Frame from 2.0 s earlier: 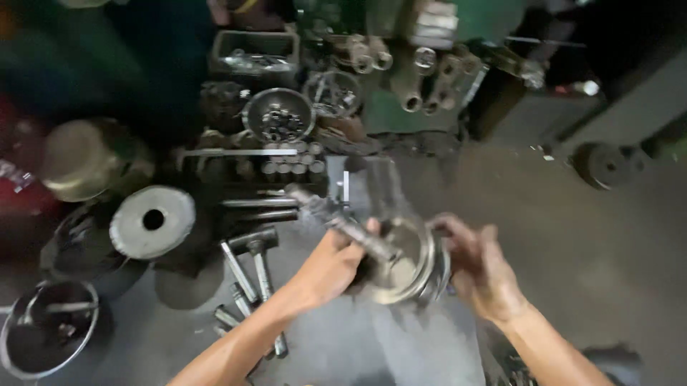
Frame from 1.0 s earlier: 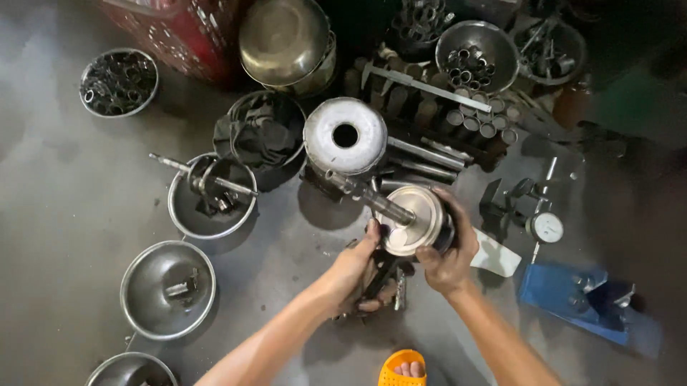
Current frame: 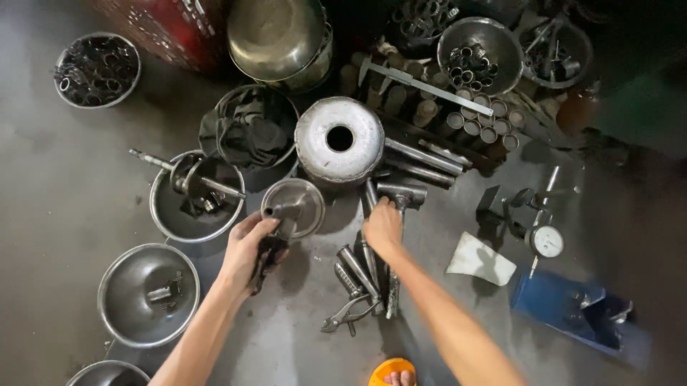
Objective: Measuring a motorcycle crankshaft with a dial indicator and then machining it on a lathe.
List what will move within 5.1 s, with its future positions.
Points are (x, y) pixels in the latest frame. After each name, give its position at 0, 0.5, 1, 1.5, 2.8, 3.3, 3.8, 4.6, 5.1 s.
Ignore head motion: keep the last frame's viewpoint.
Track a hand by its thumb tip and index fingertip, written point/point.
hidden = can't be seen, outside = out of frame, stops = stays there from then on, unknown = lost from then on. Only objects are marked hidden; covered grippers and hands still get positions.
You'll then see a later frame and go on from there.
steel crankshaft with connecting rod: (292, 210) (300, 188) (296, 187) (303, 184) (549, 323) (640, 345) (584, 320) (563, 319) (569, 319)
small steel hammer: (371, 199) (410, 225) (334, 181) (359, 160) (342, 249) stops
left hand: (272, 220)/(281, 218) (282, 188)/(291, 188) (277, 187)/(287, 190) (284, 185)/(292, 187) (514, 300)/(517, 294) (580, 324)/(577, 315) (539, 308)/(537, 301) (560, 332)/(542, 294) (568, 332)/(545, 293)
right hand: (371, 219)/(382, 206) (410, 252)/(421, 251) (334, 203)/(333, 160) (351, 189)/(351, 157) (610, 367)/(607, 346) outside (631, 350)/(634, 336) (605, 339)/(599, 343) (610, 352)/(607, 340)

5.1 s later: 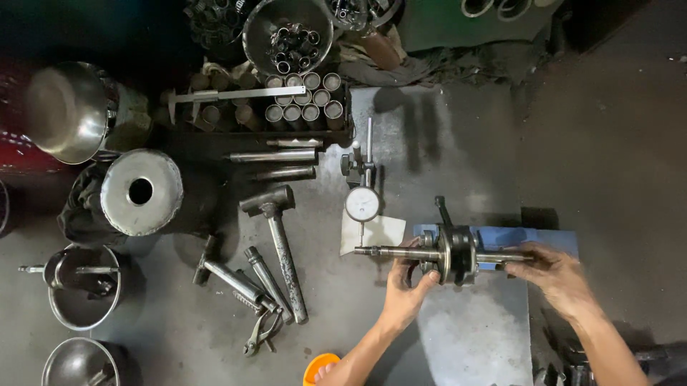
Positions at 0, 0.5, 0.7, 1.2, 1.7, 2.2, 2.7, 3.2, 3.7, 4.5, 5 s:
steel crankshaft with connecting rod: (457, 255) (457, 256) (457, 256) (457, 256) (458, 256) (457, 256) (457, 256) (458, 256) (458, 256) (456, 255) (471, 276)
left hand: (438, 275)/(419, 241) (437, 275)/(422, 243) (438, 275)/(422, 241) (438, 274)/(423, 243) (438, 275)/(421, 241) (438, 275)/(420, 241) (438, 274)/(421, 241) (437, 275)/(420, 241) (437, 275)/(421, 242) (437, 276)/(421, 244) (403, 262)/(423, 259)
right hand: (512, 271)/(515, 257) (510, 261)/(505, 266) (510, 268)/(511, 263) (505, 274)/(510, 253) (510, 261)/(511, 271) (513, 267)/(512, 248) (509, 264)/(512, 261) (515, 261)/(519, 254) (510, 262)/(518, 258) (508, 263)/(506, 259) (550, 303)/(548, 283)

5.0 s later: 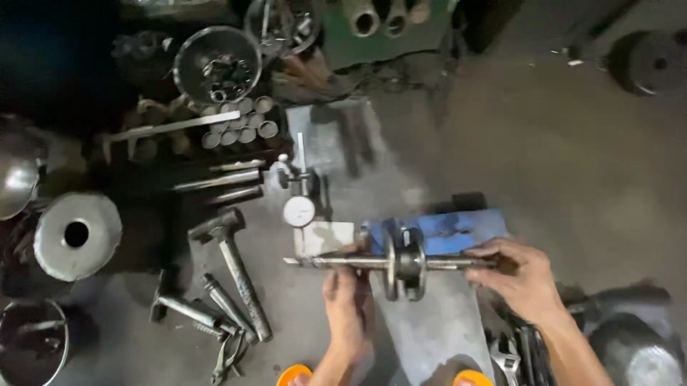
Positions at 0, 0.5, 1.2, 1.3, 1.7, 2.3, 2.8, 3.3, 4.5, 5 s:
steel crankshaft with connecting rod: (404, 261) (579, 305) outside outside outside (415, 253) (397, 252) stops
left hand: (341, 259)/(360, 253) (539, 222)/(557, 245) (598, 285)/(575, 257) (587, 276)/(565, 247) (518, 296)/(507, 278) (359, 264)/(359, 250) (355, 264)/(357, 259) (365, 268)/(358, 250) (387, 272)/(372, 247) (385, 273)/(371, 247)
right hand: (472, 272)/(471, 255) outside/(614, 251) outside outside (668, 377)/outside (466, 270)/(464, 251) (441, 256)/(433, 241) (441, 259)/(441, 235) (455, 259)/(460, 240) (456, 235)/(450, 223)

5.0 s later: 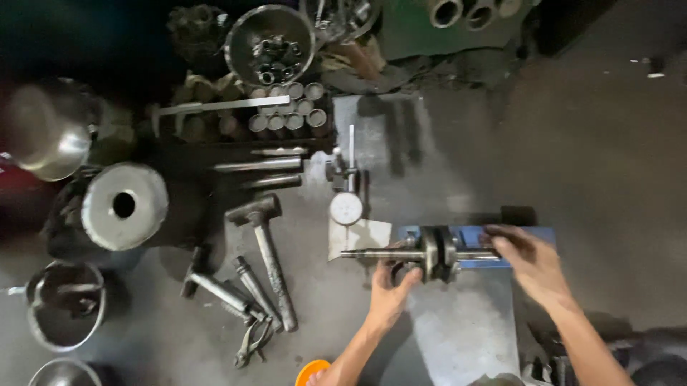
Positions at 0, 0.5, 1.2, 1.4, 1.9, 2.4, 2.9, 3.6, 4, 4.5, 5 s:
steel crankshaft with connecting rod: (438, 254) (435, 253) (483, 315) (463, 284) (448, 248) (434, 251) stops
left hand: (418, 273)/(405, 244) (391, 259)/(386, 247) (432, 224)/(476, 252) (409, 228)/(459, 224) (396, 254)/(398, 243) (391, 258)/(393, 251) (334, 257)/(313, 247) (411, 270)/(400, 246) stops
right hand: (500, 243)/(493, 230) (438, 218)/(434, 213) (580, 356)/(553, 331) (592, 289)/(567, 268) (509, 268)/(505, 245) (483, 263)/(479, 249) (519, 247)/(513, 259) (514, 251)/(506, 256) (517, 253)/(508, 249) (510, 264)/(508, 252) (520, 244)/(511, 251)

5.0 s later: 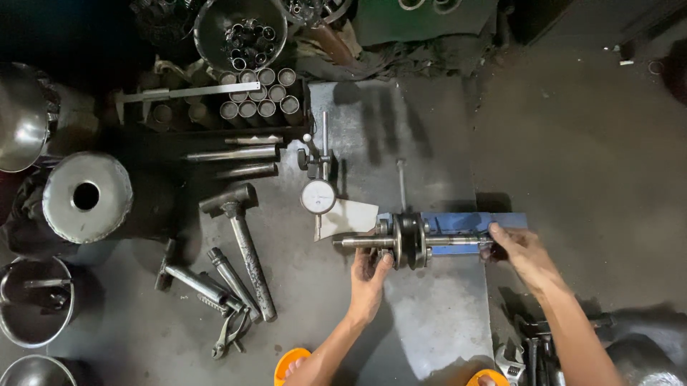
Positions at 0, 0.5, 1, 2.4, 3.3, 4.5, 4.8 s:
steel crankshaft with connecting rod: (409, 240) (409, 241) (407, 241) (394, 335) (398, 372) (382, 366) (368, 343)
left hand: (389, 258)/(376, 232) (388, 258)/(378, 234) (380, 254)/(372, 233) (277, 314)/(321, 307) (274, 352)/(325, 353) (277, 331)/(319, 333) (265, 312)/(305, 317)
right hand: (492, 229)/(485, 236) (480, 249)/(479, 234) (466, 236)/(472, 204) (434, 385)/(424, 368) (479, 290)/(454, 271) (436, 295)/(449, 286) (564, 203)/(533, 178)

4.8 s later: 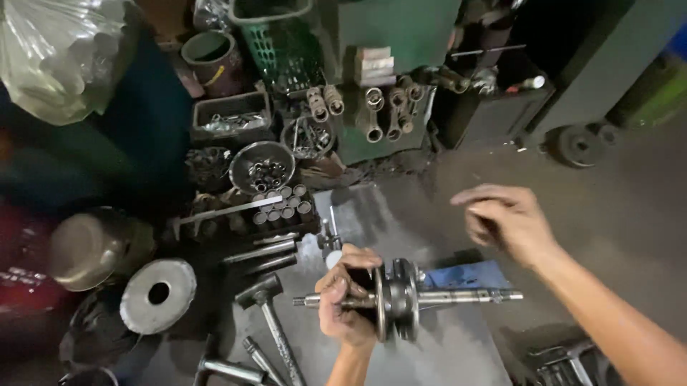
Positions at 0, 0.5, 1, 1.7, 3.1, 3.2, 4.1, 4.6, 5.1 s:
steel crankshaft with connecting rod: (396, 299) (303, 307) (96, 341) outside outside outside outside outside outside
dark cloth rag: (94, 330) (94, 330) (94, 330) (94, 330) outside (7, 282) outside outside outside
left hand: (338, 290)/(357, 299) (265, 314)/(283, 308) (193, 375)/(136, 383) outside outside outside outside outside outside
right hand: (473, 213)/(457, 205) (345, 269)/(367, 271) (104, 333)/(115, 313) outside outside (2, 239)/(6, 222) outside (194, 375)/(191, 372) outside

